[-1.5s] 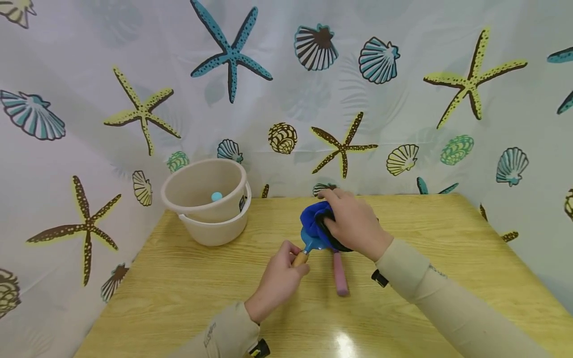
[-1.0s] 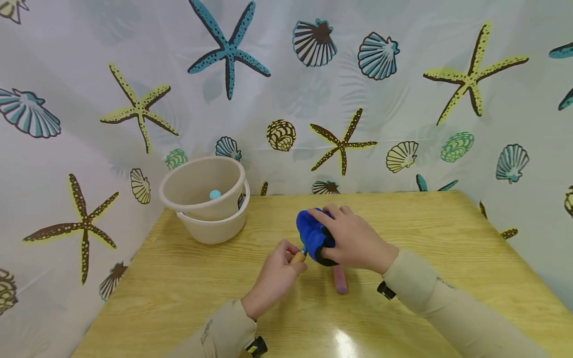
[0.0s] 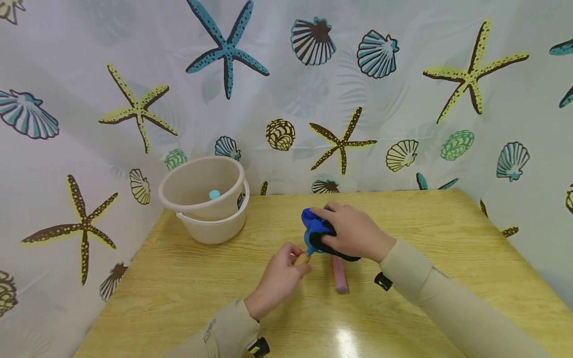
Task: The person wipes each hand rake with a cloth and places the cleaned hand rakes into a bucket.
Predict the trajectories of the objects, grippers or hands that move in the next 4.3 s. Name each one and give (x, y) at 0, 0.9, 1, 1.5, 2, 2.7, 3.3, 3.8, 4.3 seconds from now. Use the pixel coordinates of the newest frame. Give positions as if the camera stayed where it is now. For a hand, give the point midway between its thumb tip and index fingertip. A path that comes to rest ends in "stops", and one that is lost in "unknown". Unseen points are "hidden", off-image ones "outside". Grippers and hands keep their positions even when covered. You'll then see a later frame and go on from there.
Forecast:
blue and black cloth: (322, 232) (318, 239) (319, 235) (327, 226) (322, 238) (335, 227) (325, 228) (333, 222) (319, 228)
right hand: (314, 221) (315, 236) (316, 232) (324, 226) (316, 239) (332, 225) (323, 226) (328, 222) (317, 226)

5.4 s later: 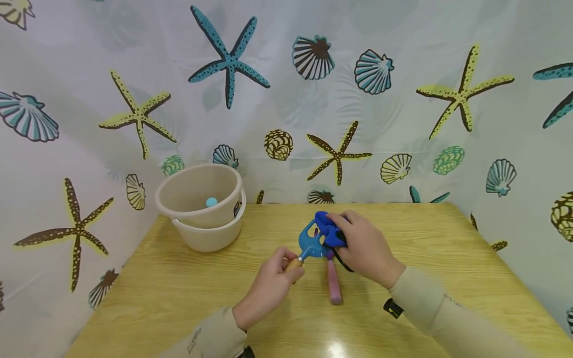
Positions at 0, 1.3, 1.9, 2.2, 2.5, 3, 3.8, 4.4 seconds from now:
blue hand rake with wooden handle: (304, 256) (299, 250) (294, 246) (297, 251) (294, 251) (296, 256) (298, 251) (309, 262)
blue and black cloth: (332, 233) (335, 226) (324, 230) (328, 223) (327, 226) (304, 233) (347, 234) (341, 226)
left hand: (303, 259) (300, 254) (295, 250) (297, 258) (294, 256) (296, 260) (299, 256) (307, 266)
right hand: (328, 229) (335, 218) (319, 227) (324, 214) (321, 215) (303, 229) (329, 217) (327, 213)

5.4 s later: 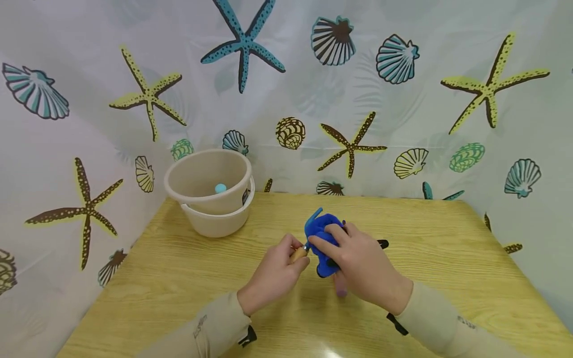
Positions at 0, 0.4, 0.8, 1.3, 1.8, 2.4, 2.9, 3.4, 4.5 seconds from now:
blue hand rake with wooden handle: (306, 249) (309, 249) (308, 248) (311, 252) (300, 253) (306, 246) (300, 238) (311, 255) (314, 252)
blue and black cloth: (327, 243) (328, 232) (325, 237) (324, 227) (315, 244) (347, 227) (342, 223) (324, 235) (345, 235)
left hand: (308, 251) (309, 253) (308, 251) (311, 256) (308, 247) (306, 250) (303, 242) (316, 265) (318, 264)
right hand: (319, 248) (323, 231) (319, 240) (321, 227) (313, 246) (341, 216) (337, 219) (319, 235) (334, 230)

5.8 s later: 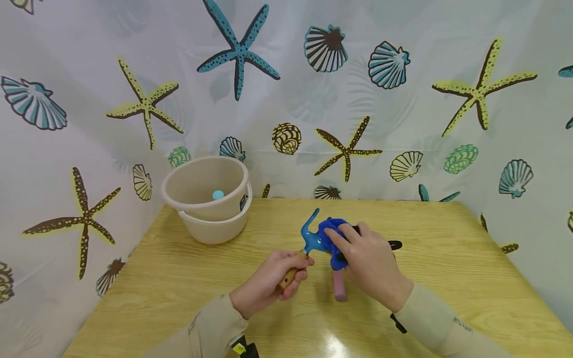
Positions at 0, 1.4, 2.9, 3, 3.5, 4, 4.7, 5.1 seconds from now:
blue hand rake with wooden handle: (306, 251) (314, 262) (276, 232) (260, 218) (204, 178) (210, 189) (215, 188) (217, 193)
blue and black cloth: (338, 241) (334, 229) (359, 245) (361, 247) (369, 263) (363, 265) (366, 267) (371, 271)
left hand: (311, 258) (311, 268) (279, 241) (264, 227) (210, 178) (212, 185) (222, 188) (230, 188)
right hand: (331, 239) (329, 228) (348, 229) (350, 231) (356, 247) (349, 250) (351, 254) (356, 256)

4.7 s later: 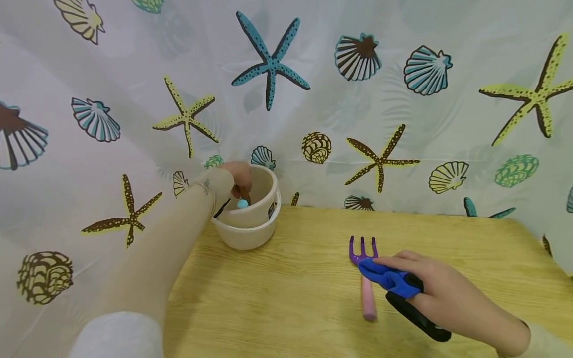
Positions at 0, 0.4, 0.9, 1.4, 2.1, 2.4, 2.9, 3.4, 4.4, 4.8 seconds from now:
purple hand rake with pink handle: (365, 279) (365, 279) (365, 279) (365, 279) (364, 264) (363, 264) (358, 261) (345, 262) (355, 275) (355, 274)
blue and black cloth: (398, 286) (403, 292) (418, 291) (423, 276) (427, 283) (422, 283) (413, 279) (409, 285) (372, 273) (378, 281)
left hand: (251, 195) (259, 195) (274, 192) (350, 265) (365, 289) (361, 287) (357, 279) (344, 281) (353, 294) (352, 291)
right hand: (382, 271) (387, 274) (404, 272) (413, 258) (418, 267) (412, 267) (402, 264) (399, 271) (364, 267) (370, 276)

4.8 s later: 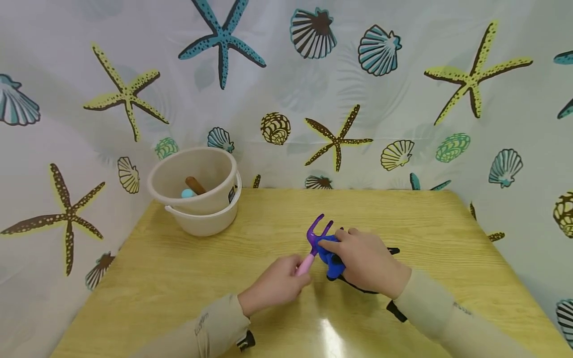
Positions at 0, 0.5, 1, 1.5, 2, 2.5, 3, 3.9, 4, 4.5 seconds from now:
blue and black cloth: (335, 258) (332, 248) (327, 250) (331, 236) (324, 251) (334, 243) (336, 242) (340, 240) (340, 236) (315, 236)
left hand: (311, 269) (315, 278) (316, 277) (316, 280) (313, 276) (312, 278) (311, 273) (308, 272) stops
right hand: (328, 254) (324, 243) (323, 244) (329, 233) (318, 247) (327, 237) (330, 240) (333, 236) (334, 230) (309, 239)

